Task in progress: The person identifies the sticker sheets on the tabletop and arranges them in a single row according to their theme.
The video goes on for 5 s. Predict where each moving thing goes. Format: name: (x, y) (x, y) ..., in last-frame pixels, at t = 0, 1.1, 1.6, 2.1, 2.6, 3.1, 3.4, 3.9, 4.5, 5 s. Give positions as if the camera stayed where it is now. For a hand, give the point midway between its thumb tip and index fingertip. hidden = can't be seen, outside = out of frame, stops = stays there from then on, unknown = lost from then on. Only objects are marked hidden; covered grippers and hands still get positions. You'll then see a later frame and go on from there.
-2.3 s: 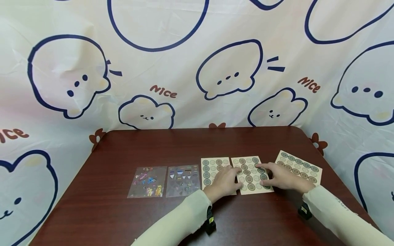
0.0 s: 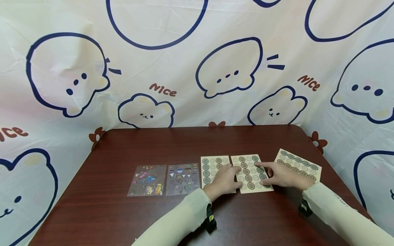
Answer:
left hand: (237, 176) (237, 177) (237, 174) (241, 172) (245, 171) (249, 170) (253, 170) (257, 173) (260, 175) (259, 175)
right hand: (253, 172) (254, 173) (255, 173) (257, 172) (261, 166) (267, 163) (272, 162) (280, 161) (288, 162) (293, 164)

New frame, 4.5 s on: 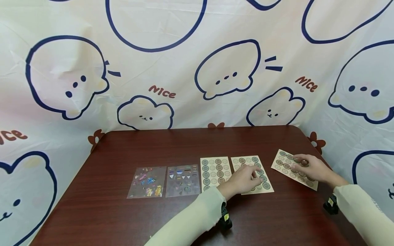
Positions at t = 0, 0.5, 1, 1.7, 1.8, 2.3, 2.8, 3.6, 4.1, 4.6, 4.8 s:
cream sheet of round stickers: (295, 169) (296, 169) (289, 165) (285, 160) (285, 160) (287, 165) (285, 161) (273, 146) (265, 142) (256, 141) (246, 141)
left hand: (259, 176) (259, 176) (258, 175) (258, 175) (258, 174) (266, 177) (270, 178) (253, 165) (241, 158) (236, 154) (229, 150)
right hand: (287, 162) (292, 165) (291, 165) (288, 161) (288, 162) (291, 167) (288, 163) (276, 148) (268, 144) (257, 144) (249, 144)

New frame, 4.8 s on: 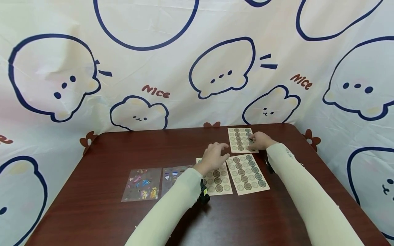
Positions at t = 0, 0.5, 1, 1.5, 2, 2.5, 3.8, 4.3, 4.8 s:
cream sheet of round stickers: (243, 140) (224, 141) (217, 142) (214, 142) (214, 142) (214, 140) (210, 141) (212, 139) (219, 141)
left hand: (225, 150) (210, 145) (205, 145) (203, 146) (203, 145) (202, 145) (200, 140) (201, 138) (206, 140)
right hand: (245, 143) (227, 143) (221, 144) (217, 144) (218, 140) (216, 136) (212, 136) (215, 136) (221, 137)

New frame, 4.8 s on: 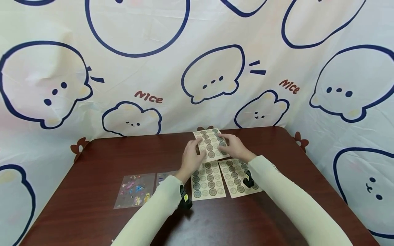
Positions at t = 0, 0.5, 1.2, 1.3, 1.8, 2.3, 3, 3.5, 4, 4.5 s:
cream sheet of round stickers: (212, 145) (217, 148) (226, 154) (227, 155) (239, 158) (250, 163) (261, 166) (265, 169) (269, 172) (270, 173)
left hand: (200, 144) (205, 147) (214, 153) (215, 153) (226, 157) (236, 161) (247, 165) (251, 168) (252, 172) (255, 171)
right hand: (214, 140) (220, 143) (231, 150) (232, 150) (244, 154) (254, 159) (264, 162) (269, 164) (270, 166) (273, 168)

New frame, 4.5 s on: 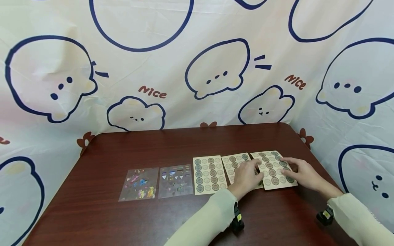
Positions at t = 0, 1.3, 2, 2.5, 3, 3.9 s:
left hand: (258, 167) (261, 173) (262, 175) stops

